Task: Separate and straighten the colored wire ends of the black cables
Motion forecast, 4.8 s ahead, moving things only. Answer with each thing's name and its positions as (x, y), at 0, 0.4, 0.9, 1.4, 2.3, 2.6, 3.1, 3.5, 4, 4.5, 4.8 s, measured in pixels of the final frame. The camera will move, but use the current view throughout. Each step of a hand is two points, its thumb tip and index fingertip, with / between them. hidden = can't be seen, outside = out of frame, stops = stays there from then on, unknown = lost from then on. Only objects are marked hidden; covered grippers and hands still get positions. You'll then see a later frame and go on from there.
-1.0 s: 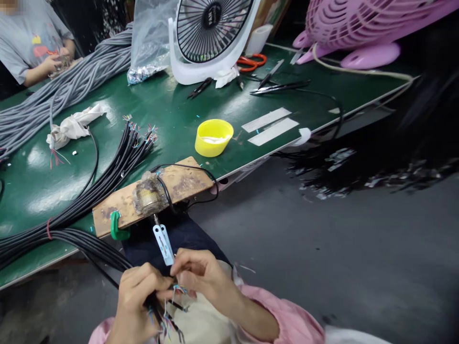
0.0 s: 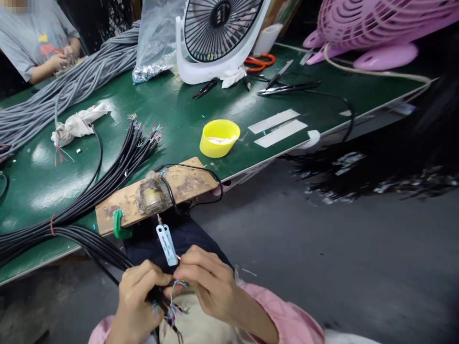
left hand: (176, 278)/(169, 288) (177, 276)/(176, 291) (169, 281)/(168, 294) (165, 278)/(165, 289) (168, 263)/(170, 277) (169, 265)/(171, 275) (174, 272)/(173, 278) (178, 311)/(176, 290) (162, 280)/(165, 278) (166, 276)/(167, 282) (163, 282)/(166, 275)
right hand: (186, 274)/(176, 277) (191, 272)/(185, 282) (187, 279)/(174, 279) (176, 234)/(170, 243) (166, 223)/(160, 250) (168, 221)/(156, 252) (186, 253)/(182, 270) (180, 268)/(191, 270) (171, 266)/(162, 265) (177, 270)/(171, 274) (174, 270)/(172, 277)

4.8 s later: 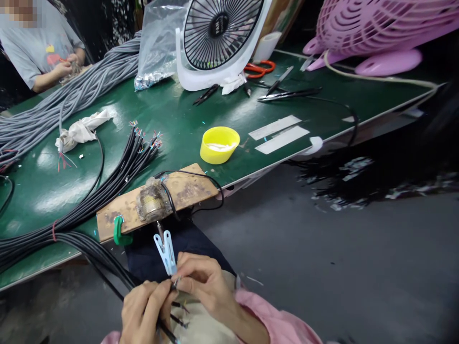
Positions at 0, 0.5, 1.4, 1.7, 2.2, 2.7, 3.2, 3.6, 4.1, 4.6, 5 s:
left hand: (162, 291)/(166, 284) (166, 290)/(169, 289) (169, 281)/(165, 291) (167, 274)/(166, 285) (176, 284)/(170, 285) (178, 306)/(176, 299) (166, 293)/(170, 277) (171, 286)/(171, 276) (169, 290)/(171, 290) (165, 284)/(168, 284) (167, 287)/(165, 277)
right hand: (173, 280)/(172, 287) (183, 283)/(171, 284) (163, 233)/(148, 252) (168, 232)/(151, 256) (196, 260)/(191, 274) unknown

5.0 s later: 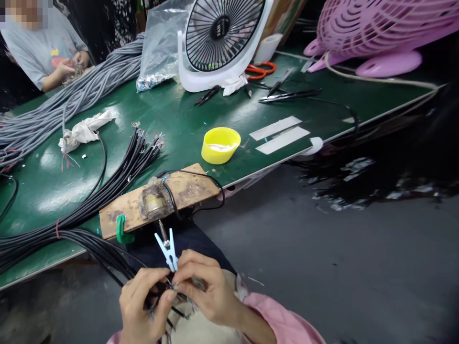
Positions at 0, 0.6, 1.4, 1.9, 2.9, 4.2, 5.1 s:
left hand: (169, 284)/(167, 274) (166, 306)/(175, 322) (179, 308)/(174, 309) (170, 287)/(169, 297) (169, 275)/(171, 281) (157, 273)/(161, 265) (175, 283)/(177, 279)
right hand: (170, 282)/(170, 287) (188, 291)/(184, 293) (186, 295)/(180, 305) (171, 232)/(157, 249) (175, 224)/(164, 243) (163, 295)/(171, 302) (192, 267)/(188, 277)

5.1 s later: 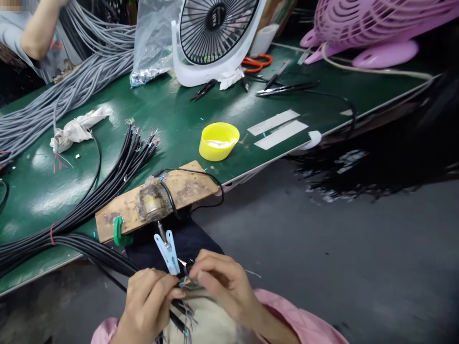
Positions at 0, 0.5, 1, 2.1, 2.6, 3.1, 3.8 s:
left hand: (176, 288)/(178, 283) (168, 293)/(171, 288) (170, 287)/(171, 285) (166, 302)/(180, 309) (168, 307)/(182, 311) (160, 291)/(181, 288) (160, 287)/(181, 288)
right hand: (193, 270)/(189, 281) (177, 287)/(164, 287) (175, 280)/(172, 286) (183, 276)/(173, 282) (183, 241)/(177, 247) (172, 228)/(154, 250) (173, 223)/(152, 241)

